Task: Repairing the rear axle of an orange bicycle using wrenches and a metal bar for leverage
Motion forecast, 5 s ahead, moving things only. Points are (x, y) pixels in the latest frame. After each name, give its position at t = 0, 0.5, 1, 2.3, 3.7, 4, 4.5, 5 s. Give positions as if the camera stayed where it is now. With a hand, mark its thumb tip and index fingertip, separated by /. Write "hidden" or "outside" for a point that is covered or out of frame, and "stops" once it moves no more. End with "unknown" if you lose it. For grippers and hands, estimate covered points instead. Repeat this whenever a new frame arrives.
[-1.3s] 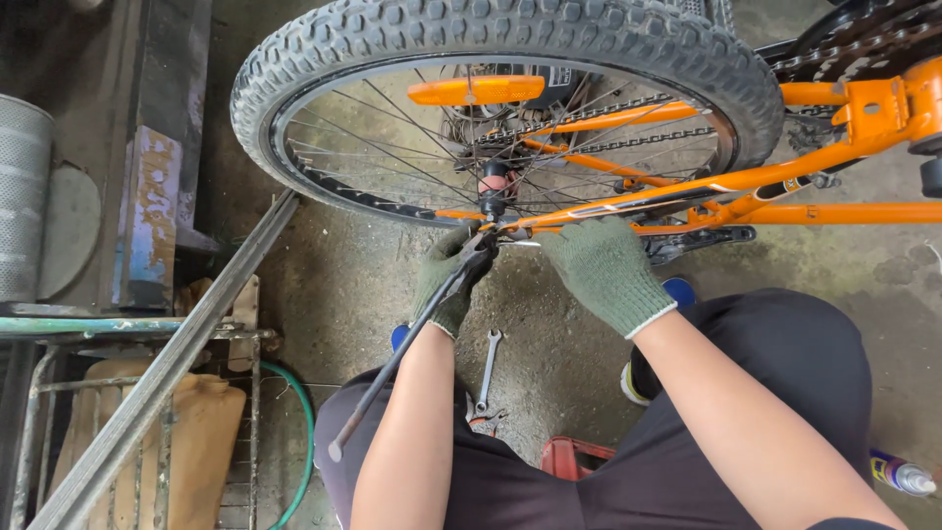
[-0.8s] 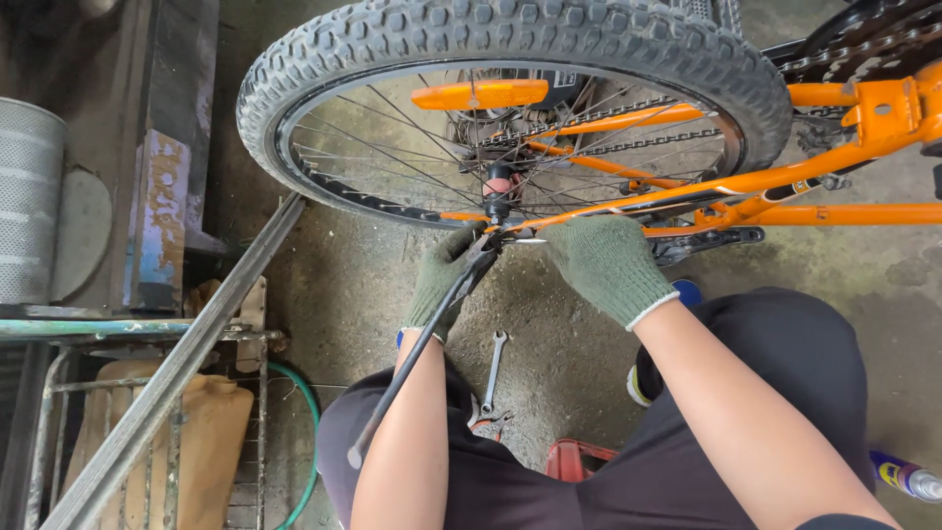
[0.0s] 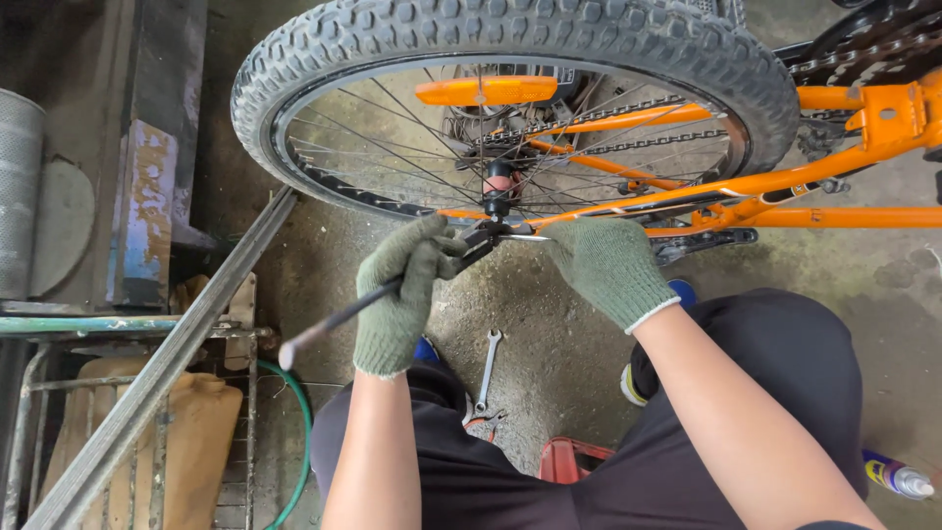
long dark metal bar (kickstand): (386, 290) (383, 295) (379, 292) (368, 286) (368, 296) (373, 305) (396, 313) (390, 310)
silver wrench: (536, 238) (535, 241) (538, 248) (509, 250) (528, 245) (514, 239) stops
left hand: (432, 241)/(446, 220) (378, 228)/(458, 256) (370, 231)/(434, 254) (358, 224)/(422, 254) (362, 231)/(420, 251) (368, 231)/(437, 257) (466, 255)/(429, 231) (483, 252)/(471, 219)
right hand: (537, 248)/(550, 244) (536, 250)/(549, 244) (540, 258)/(551, 250) (515, 262)/(518, 261) (516, 240)/(529, 215) (502, 239)/(519, 227) (503, 233)/(521, 229) (504, 233)/(527, 239)

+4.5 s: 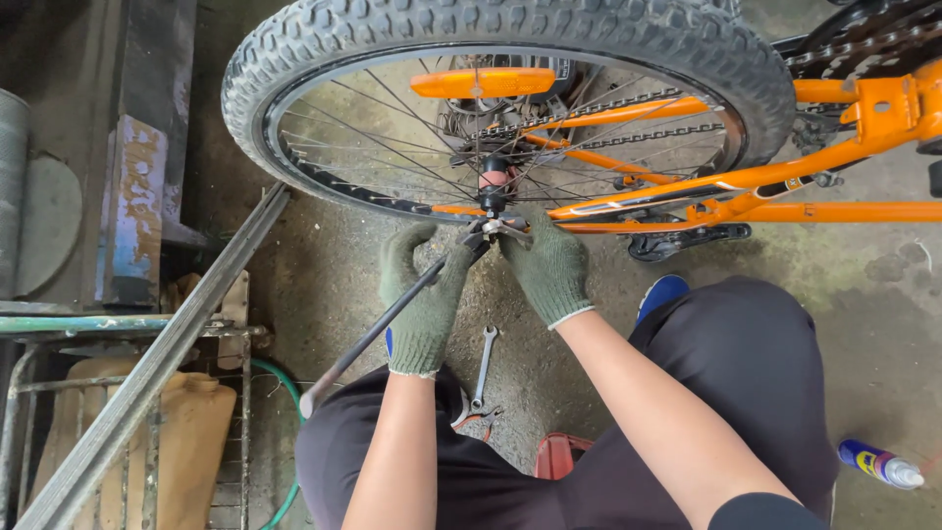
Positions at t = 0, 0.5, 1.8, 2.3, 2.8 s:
silver wrench: (514, 231) (511, 232) (504, 230) (511, 224) (533, 266)
left hand: (466, 250)/(428, 227) (481, 248)/(468, 215) (480, 232)/(481, 214) (476, 239)/(480, 214) unknown
right hand: (501, 229)/(519, 225) (502, 228)/(526, 235) (505, 225)/(520, 225) (508, 231)/(519, 215) (551, 289)/(557, 287)

